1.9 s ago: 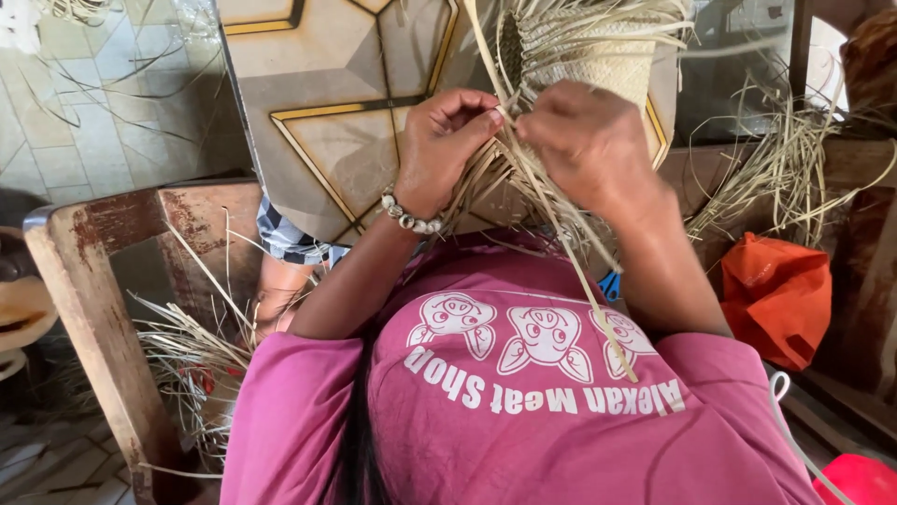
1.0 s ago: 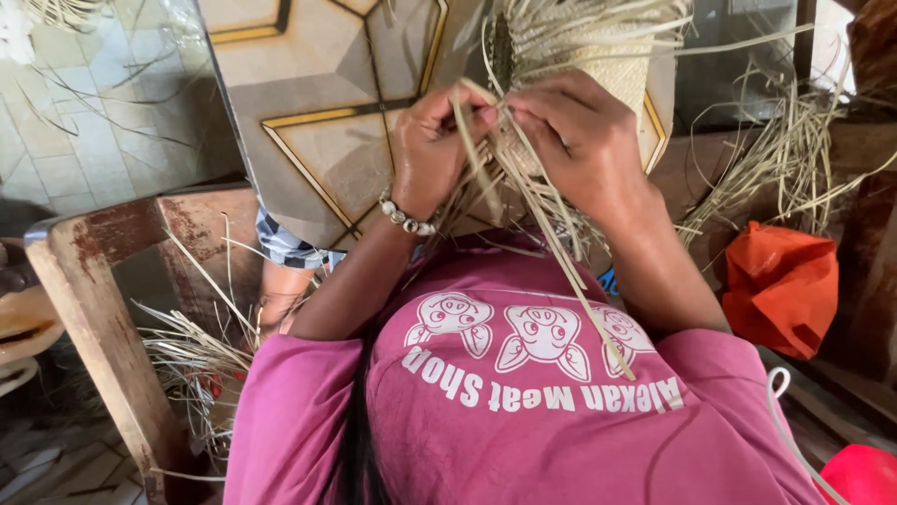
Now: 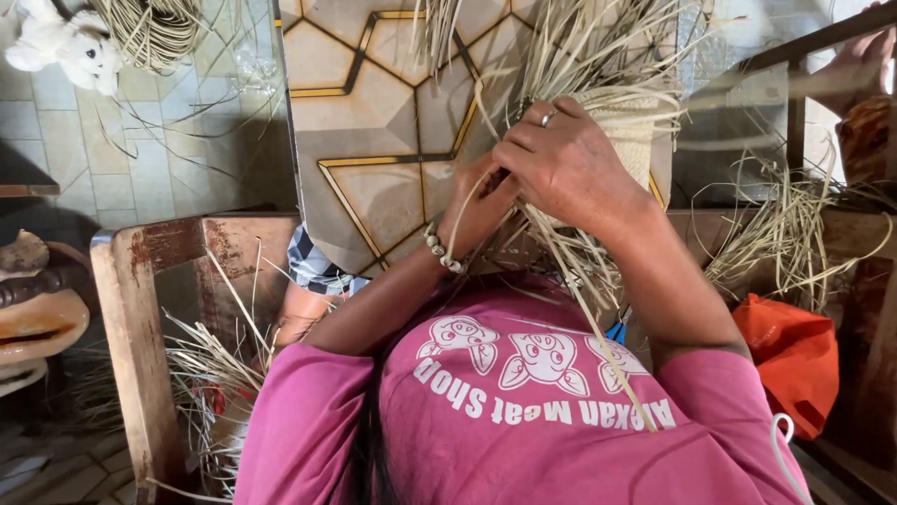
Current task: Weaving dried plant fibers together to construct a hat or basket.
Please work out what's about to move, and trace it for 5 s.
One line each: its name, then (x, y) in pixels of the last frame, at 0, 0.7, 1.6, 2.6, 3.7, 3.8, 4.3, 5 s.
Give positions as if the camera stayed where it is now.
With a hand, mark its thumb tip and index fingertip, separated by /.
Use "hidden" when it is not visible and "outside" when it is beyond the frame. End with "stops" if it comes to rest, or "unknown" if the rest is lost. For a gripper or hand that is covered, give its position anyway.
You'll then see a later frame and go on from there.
partly woven straw basket: (589, 154) (580, 172) (588, 160) (586, 159) (592, 162) (593, 161) (594, 169) (594, 169)
left hand: (516, 161)/(525, 164) (521, 174)/(521, 182) (517, 165)/(513, 173) (519, 164)/(514, 177) (526, 155)/(517, 161) (523, 154)/(506, 170) (408, 36)/(419, 41) (446, 43)/(442, 46)
right hand: (500, 153)/(511, 162) (535, 115)/(519, 132) (544, 181)/(538, 179) (494, 216)/(501, 217) (598, 296)/(597, 287) (614, 298)/(613, 290) (647, 290)/(641, 273) (665, 292)/(658, 273)

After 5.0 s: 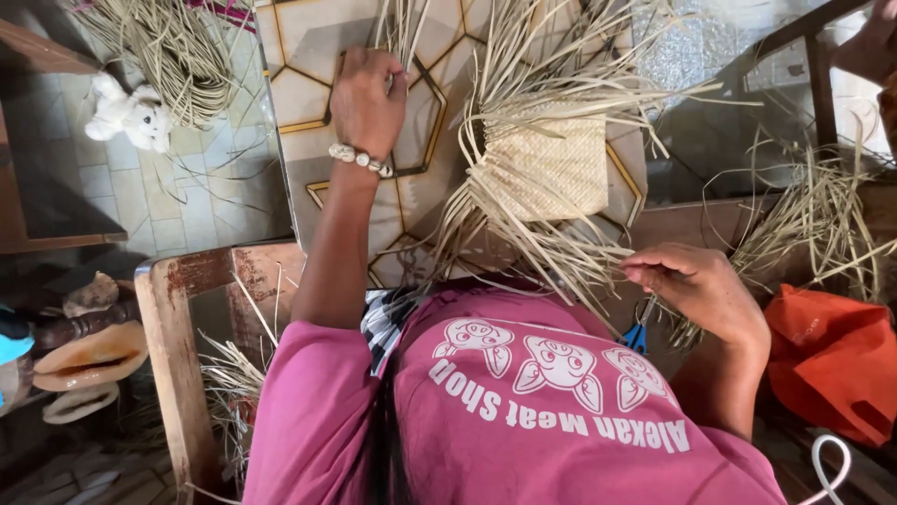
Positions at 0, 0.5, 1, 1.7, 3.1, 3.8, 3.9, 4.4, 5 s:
single dried fiber strip: hidden hidden (429, 48) (542, 214) (537, 235) (534, 224) (532, 227) (514, 221) (547, 184)
left hand: (405, 73)/(399, 76) (410, 33)/(408, 25) (401, 77)/(419, 76) (510, 218)/(521, 209) (524, 237)/(519, 215) (513, 218)/(518, 197) (512, 221)/(515, 209) (433, 151)/(436, 144) (470, 204)/(478, 212)
right hand: (631, 281)/(622, 263) (641, 288)/(631, 270) (695, 242)/(695, 231) (558, 225)/(546, 213) (554, 257)/(542, 266) (546, 241)/(552, 234) (543, 242)/(551, 240) (567, 237)/(567, 232) (630, 168)/(611, 179)

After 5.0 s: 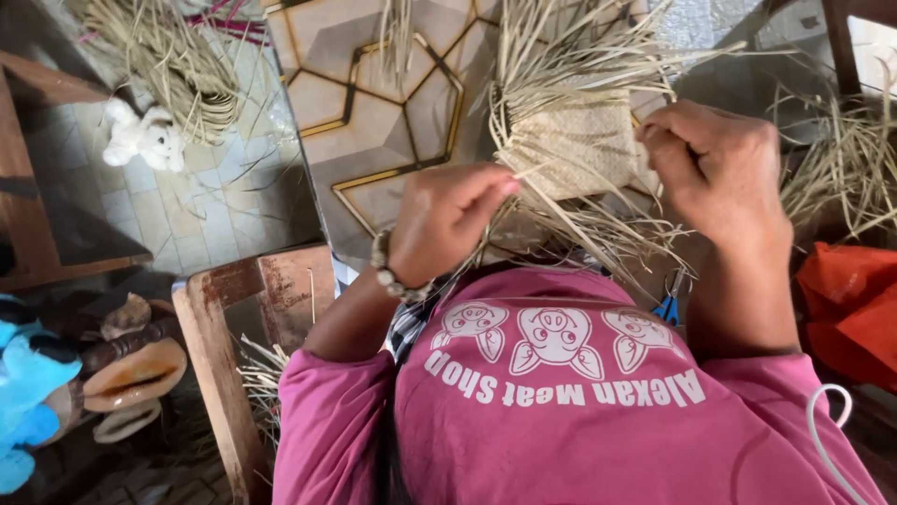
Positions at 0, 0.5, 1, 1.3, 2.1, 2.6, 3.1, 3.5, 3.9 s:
single dried fiber strip: (582, 151) (534, 140) (532, 168) (544, 157) (589, 122) (585, 101) (678, 143) (674, 164) (675, 168)
left hand: (507, 178)/(514, 187) (477, 147)/(486, 144) (530, 176)/(534, 187) (543, 165)/(549, 163) (533, 140)/(537, 152) (487, 84)/(500, 73) (679, 149)/(668, 154) (680, 163)/(662, 176) (684, 165)/(659, 179)
right hand: (665, 127)/(645, 140) (605, 152)/(586, 159) (556, 160)/(537, 160) (550, 155)/(550, 146) (647, 91)/(649, 103) (706, 78)/(705, 94) (690, 136)/(678, 136) (678, 159)/(677, 154) (676, 163)/(677, 161)

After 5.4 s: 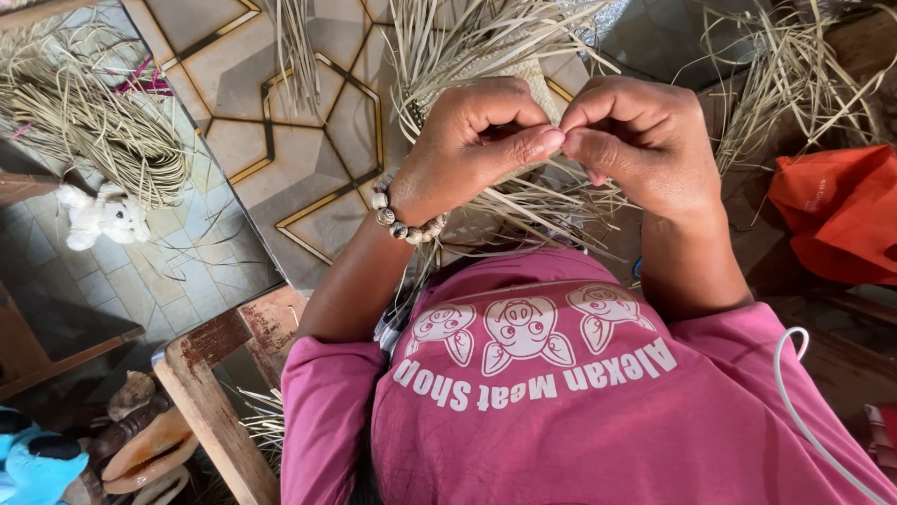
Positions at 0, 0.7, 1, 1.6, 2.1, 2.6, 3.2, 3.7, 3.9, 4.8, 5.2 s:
single dried fiber strip: (563, 137) (560, 142) (558, 139) (554, 137) (556, 137) (555, 115) (563, 125) (559, 128) (559, 141) (618, 334) (580, 430)
left hand: (563, 138)/(544, 150) (564, 141)/(551, 158) (562, 131)/(542, 156) (560, 128)/(547, 153) (560, 132)/(545, 154) (552, 109)/(540, 105) (551, 122)/(556, 116) (555, 118)/(551, 120) (551, 133)/(549, 139) (566, 327)/(581, 319) (531, 484)/(591, 466)
right hand: (562, 133)/(565, 139) (559, 143)/(562, 141) (551, 142)/(563, 137) (556, 140)/(560, 136) (558, 135)/(561, 140) (579, 114)/(581, 121) (568, 118)/(571, 130) (569, 124)/(568, 135) (573, 135)/(571, 141) (618, 309)/(620, 321) outside/(627, 480)

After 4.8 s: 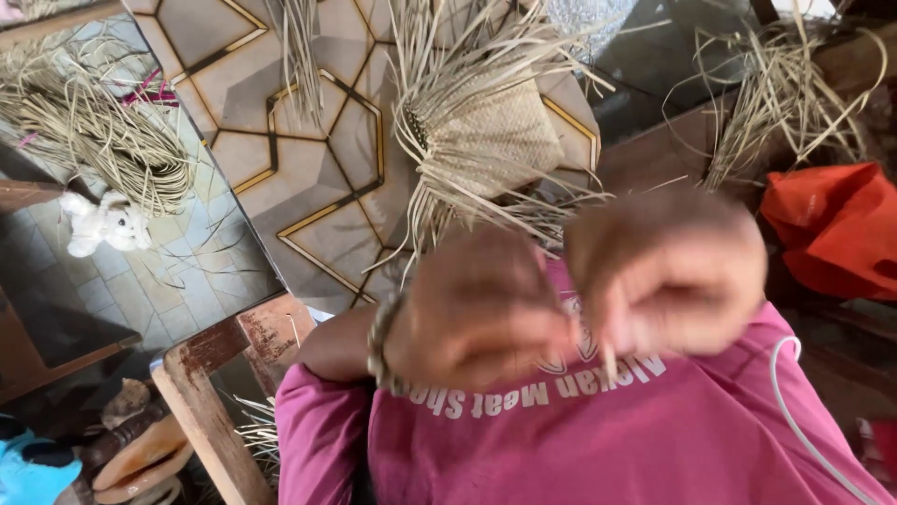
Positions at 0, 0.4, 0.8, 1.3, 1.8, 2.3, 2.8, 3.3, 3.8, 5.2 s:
single dried fiber strip: (603, 344) (564, 434) (547, 449) (577, 475) (568, 359) (650, 356) (624, 219) (617, 82) (591, 131) (549, 178)
left hand: (554, 337)/(569, 329) (518, 485)/(577, 470) outside/(568, 491) outside/(528, 473) (524, 343)/(512, 341) (570, 279)/(566, 207) (554, 192)/(575, 198) (569, 113)/(574, 126) (551, 132)/(551, 133) (545, 188)/(535, 191)
right hand: (602, 320)/(605, 331) outside/(608, 481) outside (581, 386)/(628, 418) (538, 154)/(545, 174) (601, 99)/(600, 102) (744, 159)/(742, 169) (683, 175)/(670, 165) (645, 133)/(641, 136) (542, 187)/(545, 171)

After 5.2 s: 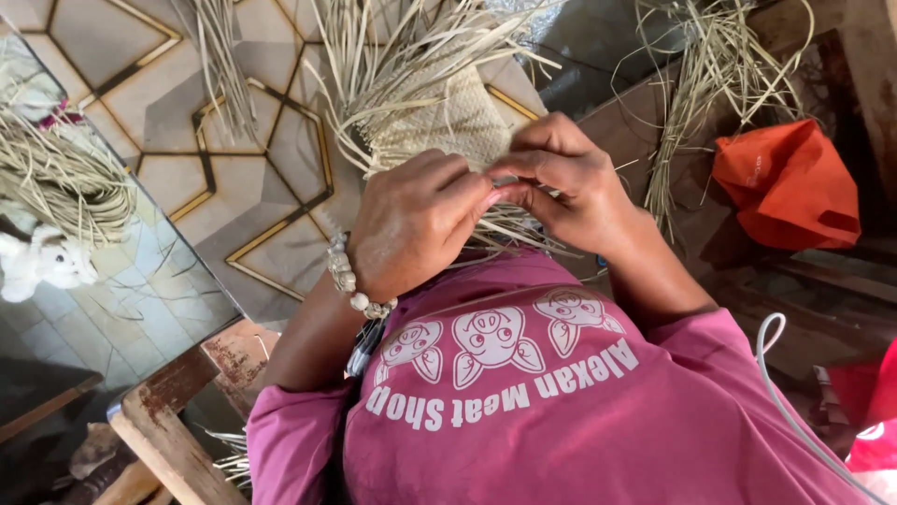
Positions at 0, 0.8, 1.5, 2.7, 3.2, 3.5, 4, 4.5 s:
single dried fiber strip: (498, 180) (426, 206) (407, 192) (570, 93) (495, 88) (483, 75) (439, 116) (462, 141)
left hand: (494, 192)/(485, 196) (426, 215)/(421, 222) (337, 209)/(345, 225) (244, 208)/(250, 205) (368, 175)/(347, 152) (355, 179)/(331, 155) (367, 186)/(344, 171) (381, 186)/(365, 181)
right hand: (493, 189)/(494, 172) (436, 227)/(422, 199) (474, 181)/(474, 182) (601, 78)/(604, 50) (489, 113)/(484, 118) (461, 133)/(458, 127) (404, 159)/(408, 151) (373, 174)/(384, 164)

